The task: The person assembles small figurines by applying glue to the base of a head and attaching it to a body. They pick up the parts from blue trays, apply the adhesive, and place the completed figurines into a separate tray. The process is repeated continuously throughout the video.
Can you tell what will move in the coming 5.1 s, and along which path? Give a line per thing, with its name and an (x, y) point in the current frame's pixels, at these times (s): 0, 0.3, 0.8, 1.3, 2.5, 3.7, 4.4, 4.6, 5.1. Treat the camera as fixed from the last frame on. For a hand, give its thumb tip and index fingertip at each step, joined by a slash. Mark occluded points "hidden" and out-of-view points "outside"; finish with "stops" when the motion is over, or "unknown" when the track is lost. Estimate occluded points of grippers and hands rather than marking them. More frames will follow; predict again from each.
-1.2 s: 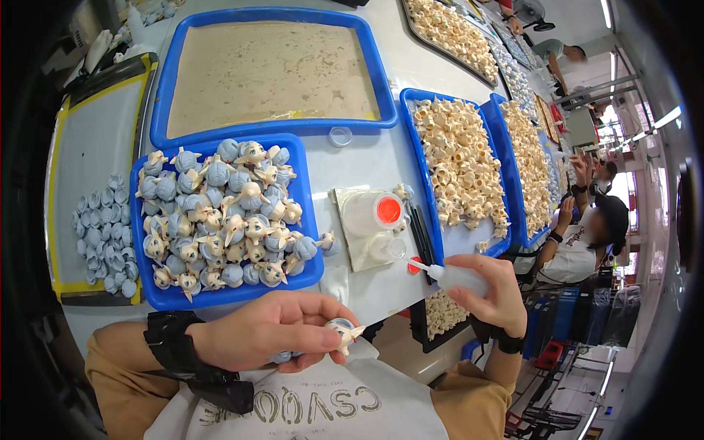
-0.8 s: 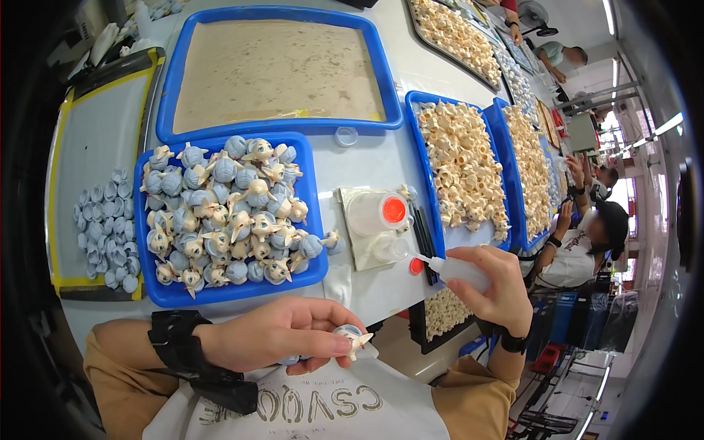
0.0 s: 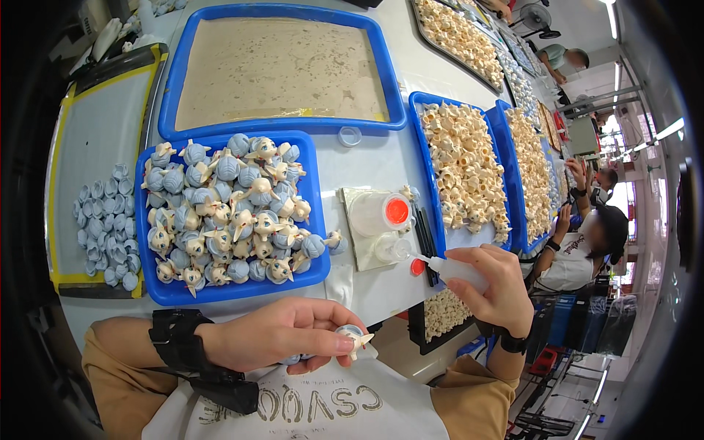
translucent white glue bottle: (461, 273) (461, 273) (463, 273) (463, 274) (398, 157) (393, 157) stops
cream figurine head with pointed ears: (354, 341) (354, 341) (353, 339) (352, 337) (326, 339) (365, 333) (382, 334) (410, 321) (413, 325)
handful of light blue hair pieces: (294, 359) (294, 358) (292, 356) (292, 355) (281, 330) (311, 327) (303, 320) (299, 322) (310, 319)
left hand: (344, 344)/(364, 334) (345, 345)/(363, 334) (344, 343)/(361, 334) (344, 340)/(361, 332) (323, 349)/(324, 310) (356, 335)/(355, 332) (326, 334)/(341, 309) (315, 301)/(338, 299) (323, 323)/(342, 320)
right hand: (454, 283)/(456, 257) (454, 283)/(455, 258) (454, 283)/(456, 257) (456, 283)/(458, 257) (416, 179)/(426, 143) (349, 346)/(360, 314) (371, 346)/(391, 321) (402, 337)/(424, 313) (406, 341)/(420, 318)

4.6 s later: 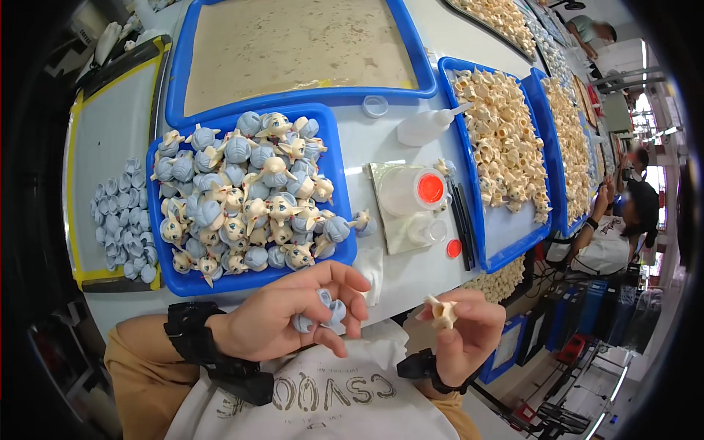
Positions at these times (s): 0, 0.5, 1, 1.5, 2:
cream figurine head with pointed ears: (442, 313) (446, 317) (443, 333) (394, 342) (361, 327)
handful of light blue hair pieces: (321, 313) (332, 310) (341, 322) (325, 317) (346, 318)
left hand: (338, 290)/(365, 287) (345, 316)/(368, 310) (349, 294)/(367, 328) (335, 271)/(348, 339) (349, 314)/(338, 351)
right hand: (433, 330)/(458, 306) (436, 334)/(454, 309) (442, 353)/(446, 314) (375, 361)/(399, 327) (349, 341)/(369, 312)

